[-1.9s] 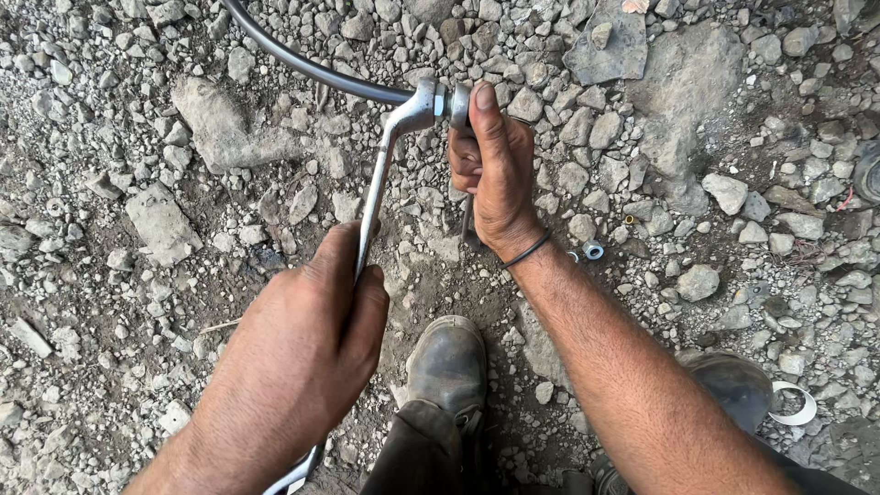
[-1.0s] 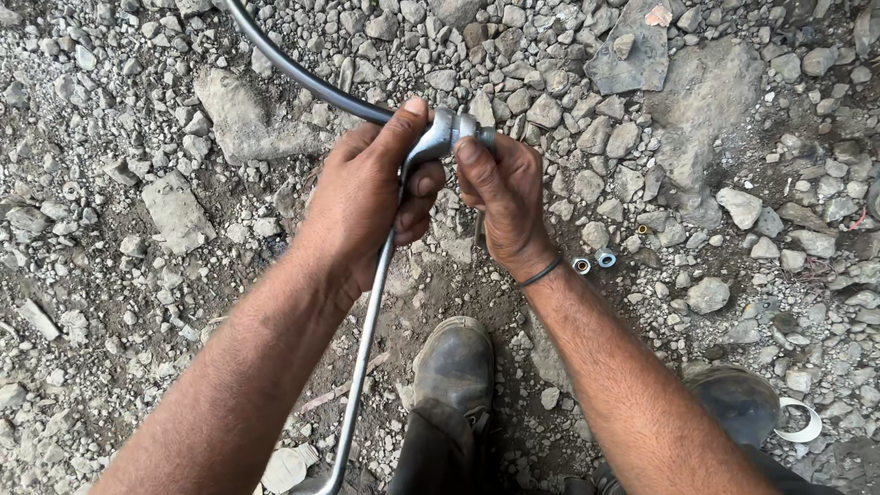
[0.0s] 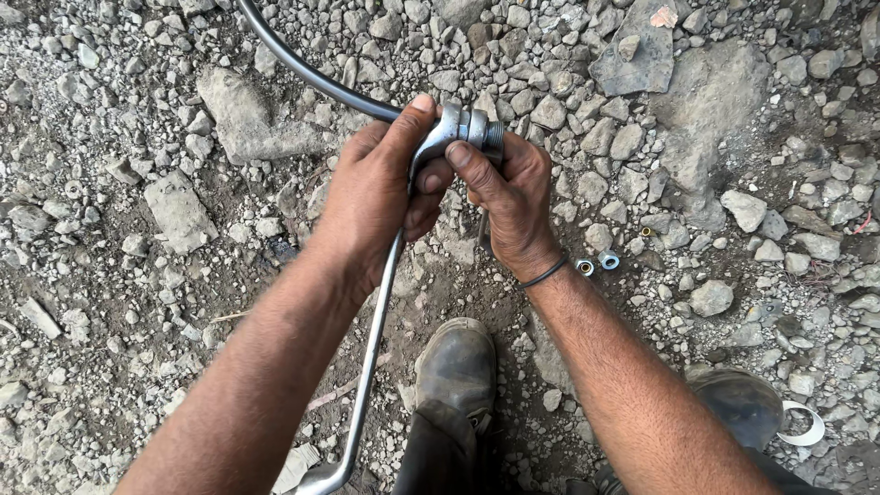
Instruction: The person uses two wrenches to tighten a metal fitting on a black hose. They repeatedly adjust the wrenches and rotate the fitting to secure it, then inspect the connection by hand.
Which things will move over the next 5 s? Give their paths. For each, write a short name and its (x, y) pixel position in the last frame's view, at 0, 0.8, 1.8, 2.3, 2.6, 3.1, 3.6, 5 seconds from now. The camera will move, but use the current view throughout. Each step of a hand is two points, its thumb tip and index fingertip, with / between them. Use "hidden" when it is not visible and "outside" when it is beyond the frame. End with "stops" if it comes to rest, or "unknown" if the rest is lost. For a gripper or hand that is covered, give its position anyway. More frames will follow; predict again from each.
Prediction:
long silver offset ring wrench: (382, 300) (381, 301) (387, 310) (418, 282) (425, 246) (422, 181) (433, 113) (369, 281)
dark metal wrench: (483, 224) (477, 218) (486, 217) (489, 224) (478, 242) (481, 212) (483, 208) (491, 206)
black hose with metal fitting: (303, 69) (303, 70) (414, 93) (435, 90) (364, 92) (329, 53) (300, 47) (265, 40)
left hand: (422, 101)/(444, 137) (420, 101)/(441, 138) (414, 353)/(388, 390) (421, 338)/(400, 365) (437, 291)/(417, 269) (434, 181)/(426, 187) (416, 120)/(432, 132) (413, 118)/(448, 125)
right hand: (460, 151)/(458, 165) (508, 116)/(484, 165) (525, 77)/(504, 143) (528, 69)/(518, 137) (499, 76)/(484, 139) (508, 67)/(498, 134) (509, 64)/(498, 138) (516, 62)/(499, 130)

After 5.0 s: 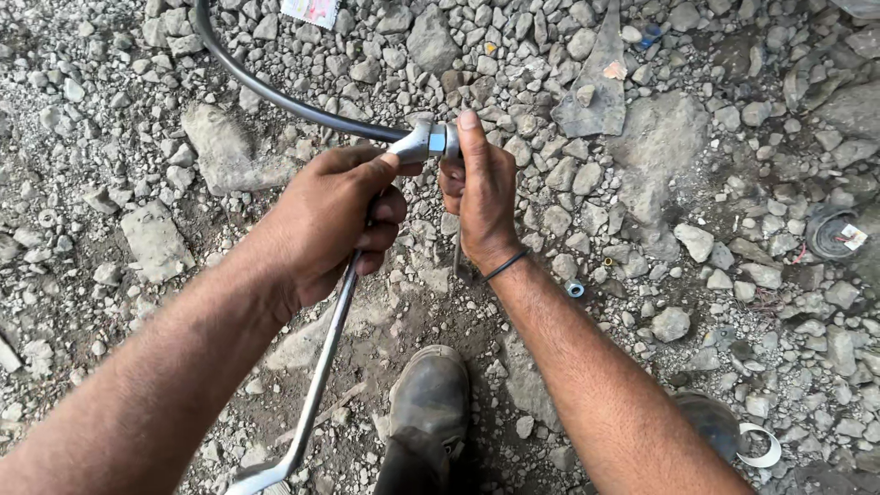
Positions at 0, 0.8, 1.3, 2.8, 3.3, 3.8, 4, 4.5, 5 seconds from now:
long silver offset ring wrench: (344, 302) (378, 302) (384, 302) (379, 304) (377, 266) (364, 306) (370, 303) (419, 245) (434, 158)
dark metal wrench: (458, 239) (457, 240) (455, 244) (450, 236) (454, 240) (449, 250) (450, 258) (463, 249) (460, 234)
black hose with metal fitting: (264, 91) (273, 91) (280, 91) (288, 91) (308, 76) (333, 112) (325, 121) (357, 102) (300, 93)
left hand: (389, 160)/(419, 167) (393, 168)/(413, 143) (400, 166)/(411, 153) (404, 166)/(423, 159) (392, 302)/(368, 287) (384, 337)/(367, 351) (380, 356)/(378, 370) (421, 273)/(409, 265) (426, 172)/(442, 168)
right hand: (478, 118)/(465, 174) (480, 122)/(466, 175) (474, 124)/(459, 178) (476, 125)/(461, 177) (485, 121)/(469, 175) (475, 125)/(460, 174) (469, 130)/(460, 182) (484, 121)/(455, 154) (504, 125)/(466, 152)

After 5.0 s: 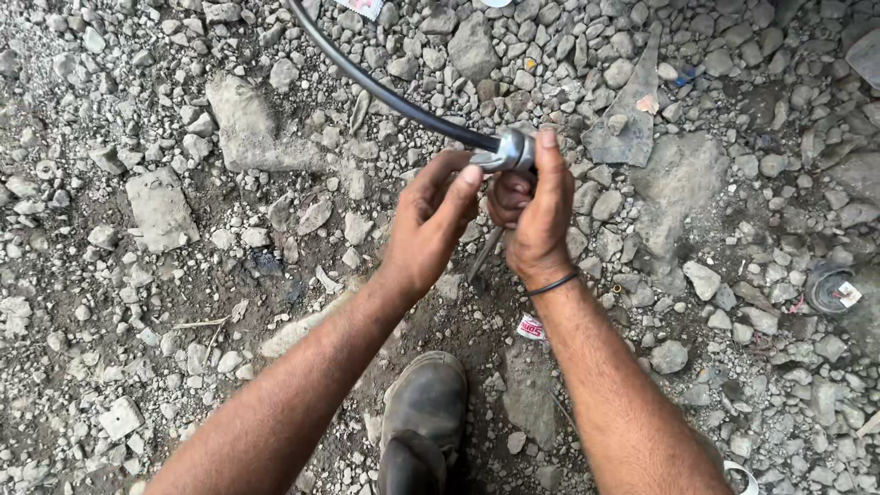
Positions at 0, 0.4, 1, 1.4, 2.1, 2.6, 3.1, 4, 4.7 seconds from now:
long silver offset ring wrench: (481, 161) (449, 155) (411, 291) (424, 298) (409, 287) (400, 306) (429, 272) (482, 143) (473, 149)
dark metal wrench: (492, 239) (498, 238) (502, 238) (500, 239) (497, 243) (491, 242) (483, 255) (495, 231) (493, 232)
black hose with metal fitting: (357, 74) (348, 64) (358, 58) (364, 65) (354, 63) (424, 93) (383, 123) (359, 63) (365, 76)
left hand: (473, 173)/(485, 172) (438, 162)/(455, 157) (475, 159)/(485, 153) (480, 160)/(488, 156) (431, 247)/(414, 208) (426, 324)/(402, 377) (437, 315)/(432, 305) (467, 154)/(476, 142) (461, 161)/(468, 145)
right hand: (554, 138)/(510, 159) (563, 134)/(533, 189) (549, 134)/(521, 185) (549, 136)/(521, 187) (557, 142)/(507, 190) (540, 121)/(516, 176) (516, 119)/(484, 169) (549, 113)/(530, 173) (545, 121)/(526, 178)

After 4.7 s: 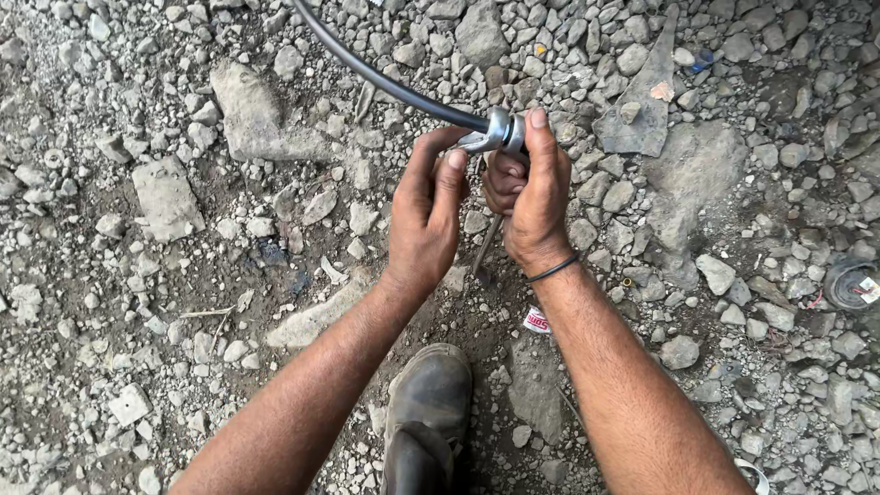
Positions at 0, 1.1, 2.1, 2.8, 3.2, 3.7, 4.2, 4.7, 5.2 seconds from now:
long silver offset ring wrench: (472, 143) (469, 145) (398, 278) (413, 284) (429, 287) (425, 284) (415, 279) (459, 253) (440, 295)
black hose with metal fitting: (360, 67) (350, 69) (395, 51) (397, 55) (389, 59) (386, 60) (392, 63) (439, 49) (532, 119)
left hand: (459, 156)/(467, 139) (458, 159)/(469, 139) (453, 130)/(468, 125) (471, 136)/(487, 130) (479, 140)/(494, 142) (476, 141)/(491, 145) (473, 137)/(487, 141) (448, 315)/(424, 308) (453, 329)/(429, 376)
right hand: (546, 114)/(526, 173) (552, 114)/(527, 173) (563, 114)/(535, 172) (558, 115)/(531, 170) (562, 116)/(531, 171) (572, 122)/(528, 178) (559, 123)/(520, 173) (588, 112)/(547, 162) (568, 104)/(537, 159)

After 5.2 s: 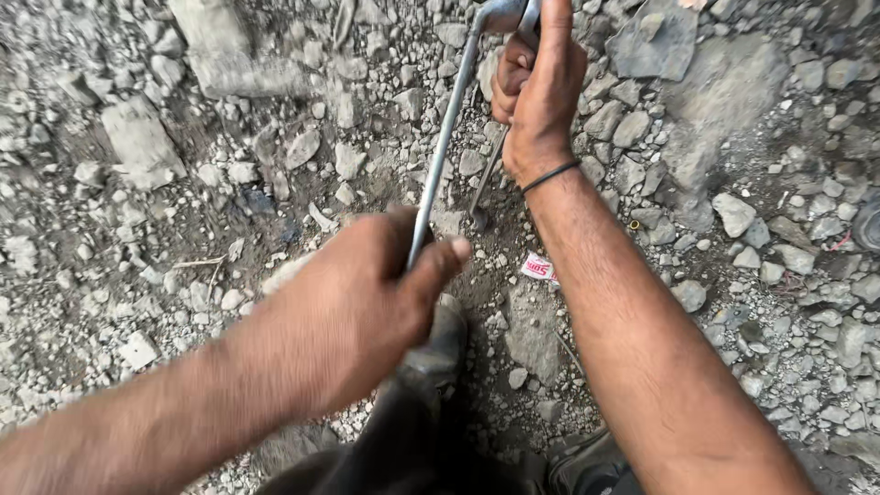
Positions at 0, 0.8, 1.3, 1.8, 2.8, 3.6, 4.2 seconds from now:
long silver offset ring wrench: (422, 227) (420, 146) (448, 26) (405, 23) (380, 207) (403, 213) (413, 208)
dark metal wrench: (495, 157) (478, 133) (478, 132) (489, 137) (492, 147) stops
black hose with metal fitting: (523, 8) outside outside outside outside outside outside
left hand: (436, 262)/(414, 313) (442, 165)/(432, 169) (432, 42)/(439, 69) (391, 34)/(407, 63) (432, 22)/(454, 39) (446, 33)/(465, 42) (455, 46)/(479, 39)
right hand: outside/(532, 71) outside/(502, 50) outside/(504, 68) outside/(515, 66) outside/(515, 74) (550, 2)/(519, 78) outside/(514, 78)

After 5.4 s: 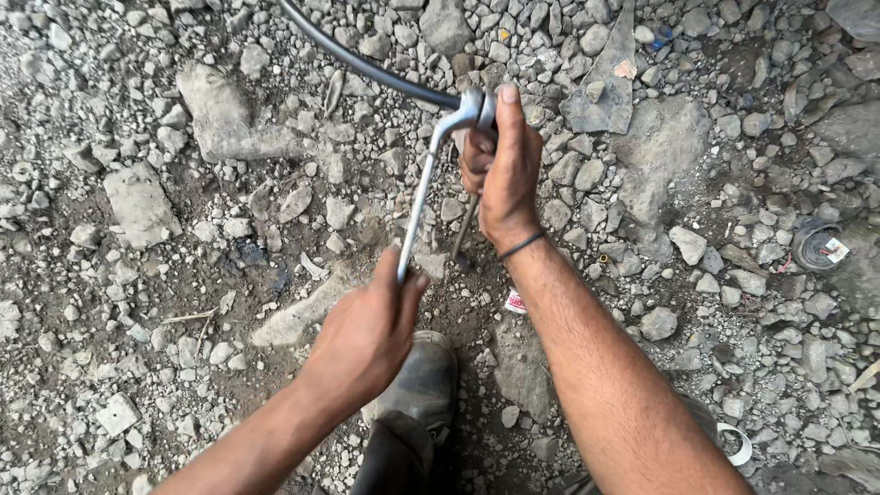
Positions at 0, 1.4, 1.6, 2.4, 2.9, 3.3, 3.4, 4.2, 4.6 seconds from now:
long silver offset ring wrench: (404, 261) (412, 161) (397, 255) (411, 262) (390, 288) (376, 274) stops
dark metal wrench: (469, 214) (460, 195) (461, 197) (455, 129) (467, 118) (473, 103) stops
black hose with metal fitting: (346, 56) outside outside outside outside outside outside outside outside
left hand: (420, 287)/(402, 288) (415, 177)/(419, 190) (432, 112)/(446, 87) (410, 152)/(409, 97) (405, 124)/(421, 127) (426, 96)/(436, 109) (426, 93)/(436, 106) (431, 95)/(438, 91) (424, 84)/(442, 103)
right hand: (515, 100)/(490, 155) (497, 58)/(466, 115) (503, 75)/(462, 122) (489, 105)/(454, 152) (500, 98)/(457, 143) (511, 84)/(465, 130) stops

